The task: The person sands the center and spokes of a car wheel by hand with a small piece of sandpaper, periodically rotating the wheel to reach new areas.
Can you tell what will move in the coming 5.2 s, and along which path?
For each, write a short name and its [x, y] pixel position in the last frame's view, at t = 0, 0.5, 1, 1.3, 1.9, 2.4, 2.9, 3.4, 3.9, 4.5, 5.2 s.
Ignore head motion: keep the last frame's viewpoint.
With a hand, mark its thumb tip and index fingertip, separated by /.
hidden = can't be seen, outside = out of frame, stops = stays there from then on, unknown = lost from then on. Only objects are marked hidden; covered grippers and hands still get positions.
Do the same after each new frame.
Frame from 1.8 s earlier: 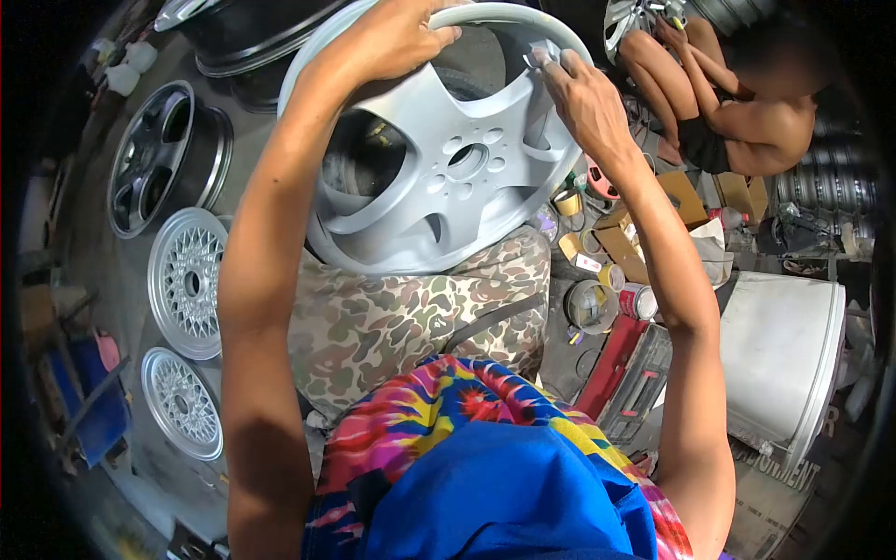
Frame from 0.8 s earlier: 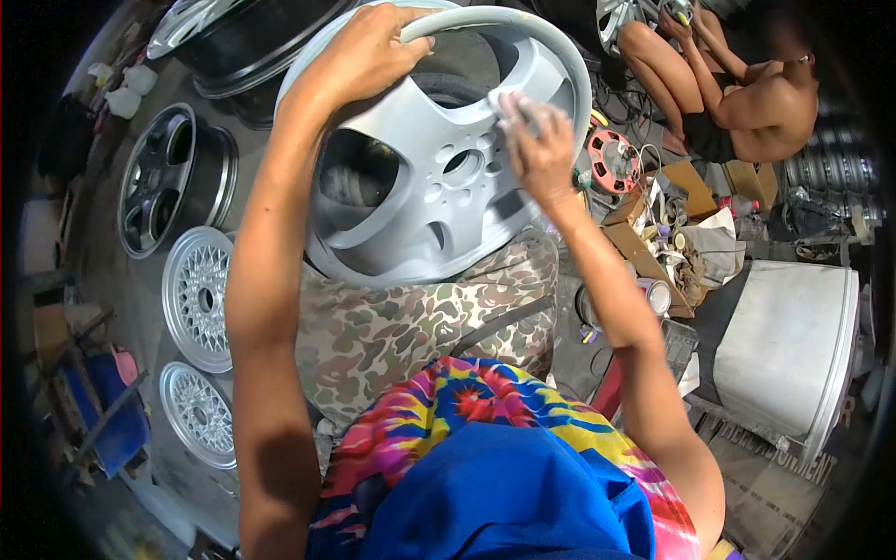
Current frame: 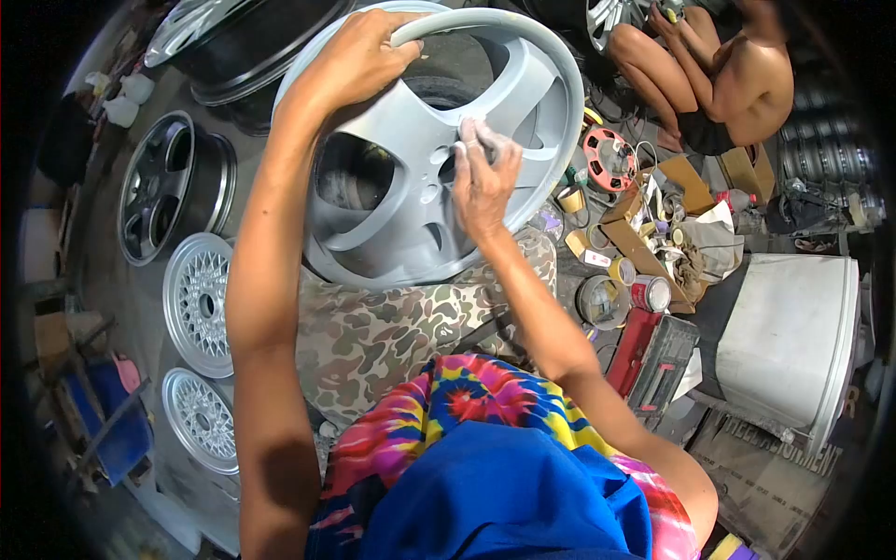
gray primed five-spoke car wheel: [431, 147] [442, 146] [442, 146] [439, 140] [436, 142] [455, 135] [444, 139] [437, 141] [450, 139] [457, 137] [458, 140]
small folded piece of sandpaper: [472, 127] [519, 140] [522, 163] [536, 184] [524, 127] [432, 96] [449, 104] [485, 103] [422, 88] [426, 95] [410, 62]
left hand: [415, 44]/[431, 24] [509, 103]/[507, 80] [503, 140]/[502, 142] [485, 167]/[476, 111] [465, 141]/[483, 104] [406, 45]/[393, 25] [403, 55]/[394, 32] [404, 55]/[395, 32] [391, 30]/[392, 42] stops
right hand: [458, 146]/[465, 118] [546, 143]/[522, 133] [530, 165]/[522, 153] [534, 185]/[532, 178] [534, 139]/[530, 118] [445, 100]/[436, 95] [465, 117]/[470, 116] [495, 112]/[488, 100] [425, 101]/[424, 86] [424, 103]/[419, 91] [411, 71]/[410, 62]

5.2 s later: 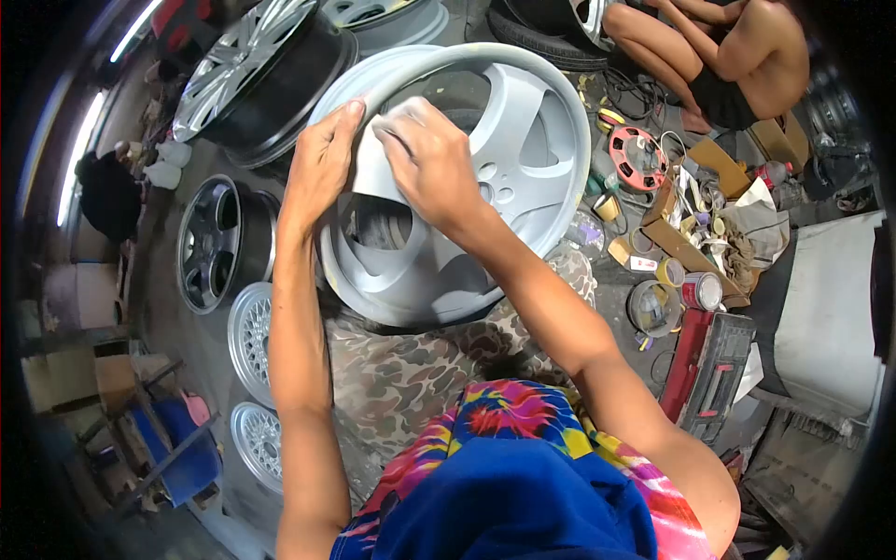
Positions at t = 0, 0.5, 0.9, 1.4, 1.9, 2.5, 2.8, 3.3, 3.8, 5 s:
small folded piece of sandpaper: [385, 123] [390, 118] [400, 118] [419, 110] [390, 123] [474, 138] [477, 127] [441, 158] [451, 159] [499, 81]
left hand: [358, 102]/[368, 104] [355, 99]/[370, 117] [353, 95]/[371, 115] [359, 100]/[371, 106] [358, 102]/[368, 103] [367, 108]/[366, 97] [368, 109]/[366, 97] [368, 109]/[364, 97] [370, 106]/[366, 96] [459, 186]/[449, 162]
right hand: [388, 132]/[385, 124] [396, 124]/[394, 117] [388, 108]/[397, 102] [416, 102]/[422, 100] [388, 135]/[382, 124] [477, 150]/[479, 135] [484, 130]/[466, 129] [439, 184]/[433, 155] [447, 176]/[446, 149] [520, 110]/[508, 95]

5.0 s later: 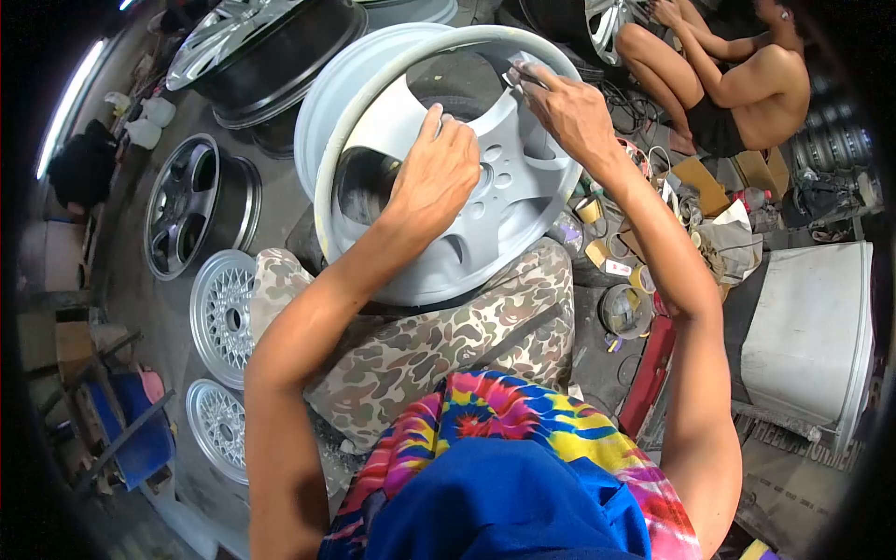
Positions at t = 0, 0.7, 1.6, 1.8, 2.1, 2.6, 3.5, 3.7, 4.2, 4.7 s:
small folded piece of sandpaper: [521, 69] [498, 145] [491, 244] [496, 242] [560, 116] [557, 108] [376, 189] [418, 186] [370, 193] [368, 180]
left hand: [467, 161]/[460, 137] [319, 76]/[312, 87] [382, 96]/[356, 128] [408, 73]/[365, 108] [352, 56]/[352, 86] [318, 80]/[310, 90] [320, 70]/[322, 94] [319, 69]/[319, 95] [322, 72]/[321, 101] [320, 69]/[318, 93]
right hand: [536, 99]/[527, 84] [524, 136]/[497, 147] [490, 230]/[475, 252] [502, 236]/[491, 250] [561, 124]/[556, 105] [558, 114]/[551, 96] [383, 205]/[372, 186] [415, 204]/[406, 192] [375, 212]/[367, 197] [364, 194]/[358, 179]

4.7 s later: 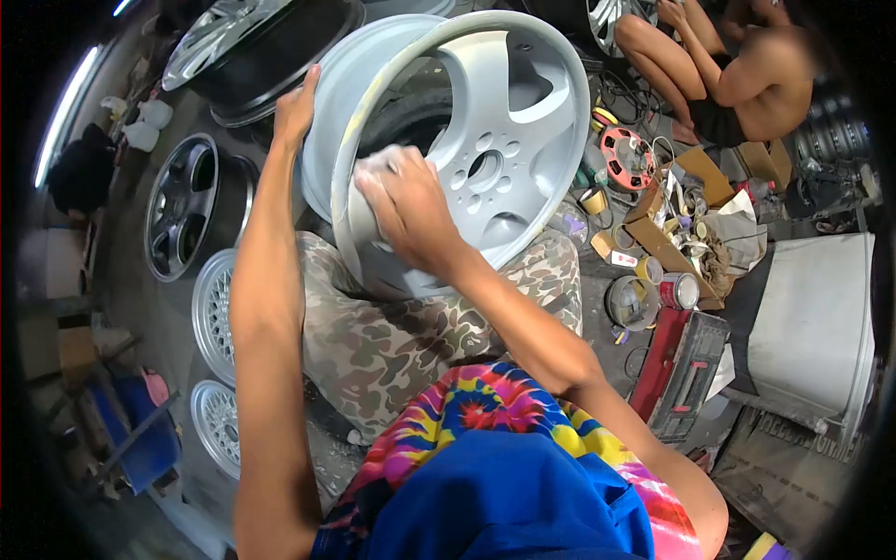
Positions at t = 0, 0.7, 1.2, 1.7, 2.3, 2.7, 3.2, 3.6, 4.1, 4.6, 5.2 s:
small folded piece of sandpaper: [370, 168] [390, 187] [435, 158] [371, 181] [437, 153] [474, 160] [480, 174] [505, 180] [454, 62] [461, 66] [458, 52]
right hand: [365, 182]/[360, 168] [397, 219]/[382, 190] [434, 179]/[428, 162] [389, 192]/[379, 179] [435, 166]/[428, 148] [503, 146]/[466, 156] [474, 174]/[475, 148] [490, 171]/[495, 161] [449, 64]/[480, 71] [442, 66]/[475, 76] [444, 56]/[472, 48]

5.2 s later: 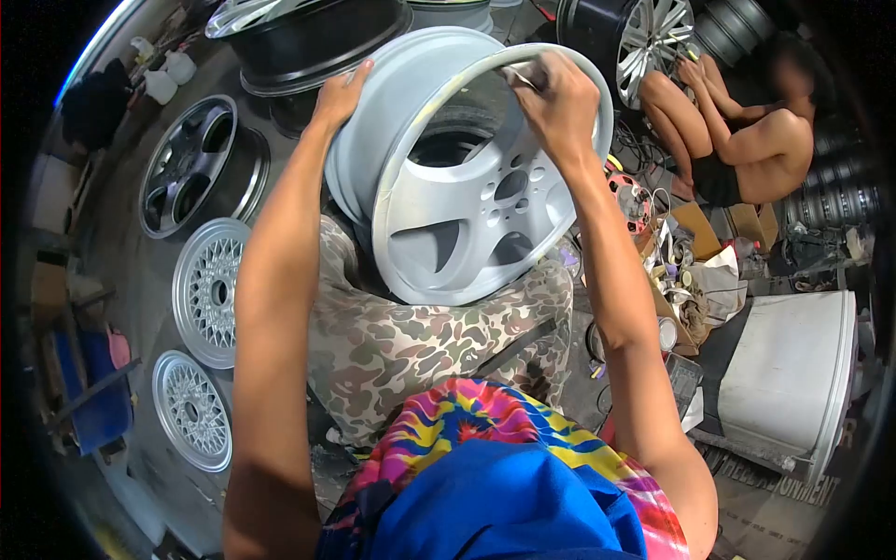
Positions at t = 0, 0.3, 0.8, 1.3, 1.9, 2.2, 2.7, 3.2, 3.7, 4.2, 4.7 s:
gray primed five-spoke car wheel: [473, 164] [474, 164] [473, 164] [473, 164] [471, 164] [471, 165] [473, 166] [475, 167] [474, 167] [480, 168] [495, 169]
small folded piece of sandpaper: [522, 74] [533, 102] [516, 79] [513, 76] [516, 81] [516, 125] [511, 102] [509, 109] [499, 203] [494, 171] [488, 164]
left hand: [375, 64]/[364, 73] [373, 61]/[365, 76] [368, 58]/[361, 71] [372, 60]/[360, 77] [371, 60]/[361, 76] [370, 60]/[362, 73] [371, 60]/[363, 73] [372, 60]/[362, 72] [371, 61]/[362, 73] [420, 49]/[413, 57] [452, 56]/[451, 61]
right hand: [508, 75]/[535, 74] [516, 100]/[546, 109] [519, 66]/[529, 74] [515, 66]/[525, 71] [517, 75]/[539, 92] [518, 114]/[535, 126] [510, 100]/[542, 117] [509, 104]/[542, 124] [490, 192]/[516, 206] [488, 188]/[491, 158] [483, 177]/[477, 164]

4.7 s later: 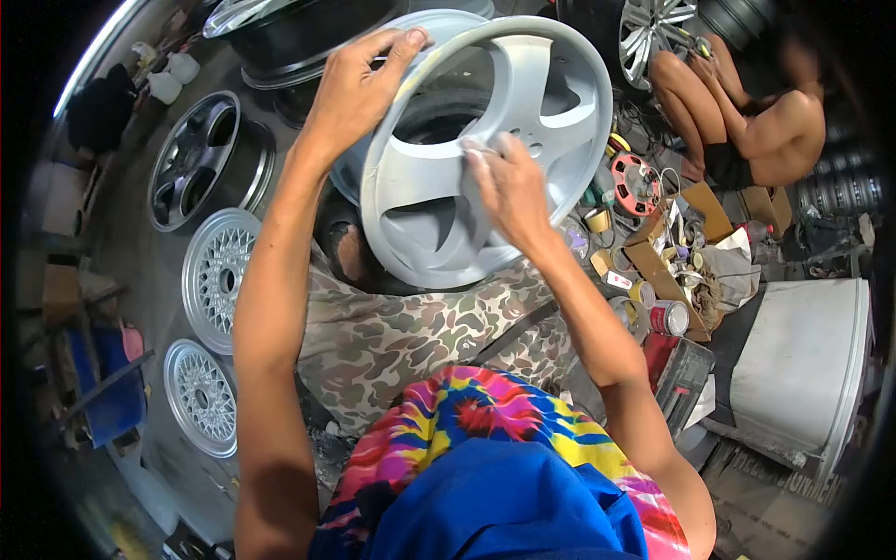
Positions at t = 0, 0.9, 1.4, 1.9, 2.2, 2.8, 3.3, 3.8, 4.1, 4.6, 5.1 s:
small folded piece of sandpaper: [473, 144] [456, 144] [483, 125] [469, 141] [460, 152] [464, 156] [493, 123] [457, 156] [448, 163] [422, 159] [409, 163]
left hand: [419, 36]/[424, 41] [458, 195]/[440, 157] [447, 196]/[432, 141] [463, 104]/[429, 109] [428, 46]/[393, 51] [439, 65]/[390, 71] [438, 63]/[397, 68] [436, 63]/[394, 72] [438, 65]/[394, 74] [439, 60]/[390, 77] [437, 59]/[396, 80]
right hand: [468, 158]/[463, 144] [470, 152]/[462, 141] [484, 137]/[489, 129] [425, 159]/[425, 166] [462, 178]/[454, 145] [449, 181]/[456, 145] [492, 144]/[481, 114] [441, 178]/[448, 144] [434, 181]/[437, 150] [422, 186]/[418, 148] [412, 193]/[400, 156]

